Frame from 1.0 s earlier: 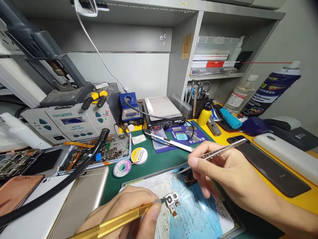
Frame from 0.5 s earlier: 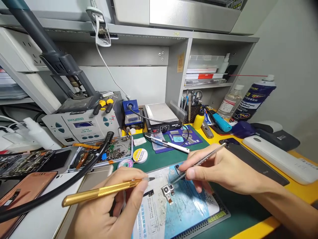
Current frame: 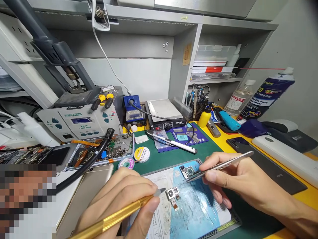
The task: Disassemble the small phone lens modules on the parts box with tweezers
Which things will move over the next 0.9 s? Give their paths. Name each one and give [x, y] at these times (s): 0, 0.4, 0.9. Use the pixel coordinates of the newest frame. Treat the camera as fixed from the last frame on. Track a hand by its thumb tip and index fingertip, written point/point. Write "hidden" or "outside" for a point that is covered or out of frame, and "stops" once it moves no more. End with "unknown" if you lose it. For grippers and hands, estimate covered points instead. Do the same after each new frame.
gold-handled craft knife: [117, 218] [112, 182] [119, 184]
steel tweezers: [219, 166] [234, 162] [194, 144]
left hand: [144, 193]/[158, 196] [139, 188]/[146, 196] [143, 189]/[148, 193]
right hand: [203, 171]/[201, 175] [218, 141]/[216, 171] [184, 139]/[172, 136]

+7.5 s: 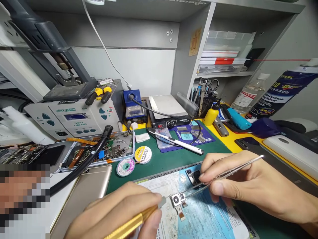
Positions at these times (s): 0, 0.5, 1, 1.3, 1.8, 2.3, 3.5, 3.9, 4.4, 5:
gold-handled craft knife: hidden [125, 158] [141, 146] [161, 161] [167, 164] stops
right hand: [210, 192]/[201, 185] [206, 188]/[203, 183] [211, 188]/[209, 182] [215, 195]/[209, 181] [214, 200]/[206, 184] [210, 192]/[203, 185] [206, 195]/[203, 194] [205, 192]/[202, 192] [204, 192]/[202, 193] [205, 196]/[203, 193]

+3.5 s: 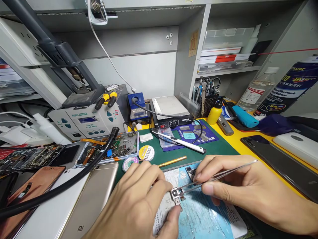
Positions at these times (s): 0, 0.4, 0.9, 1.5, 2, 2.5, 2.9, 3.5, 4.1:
left hand: [176, 197]/[174, 186] [170, 199]/[174, 193] [170, 197]/[174, 192] [171, 196]/[174, 192] [169, 198]/[174, 193] stops

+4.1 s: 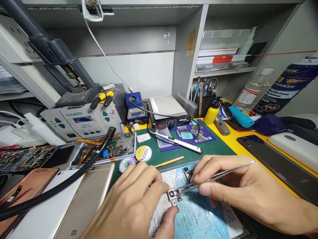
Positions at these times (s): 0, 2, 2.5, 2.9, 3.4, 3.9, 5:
steel tweezers: [217, 176] [246, 161] [246, 161] [219, 173] [183, 189] [182, 189] [185, 189]
right hand: [198, 192]/[198, 190] [219, 176]/[221, 173] [219, 176]/[220, 175] unknown

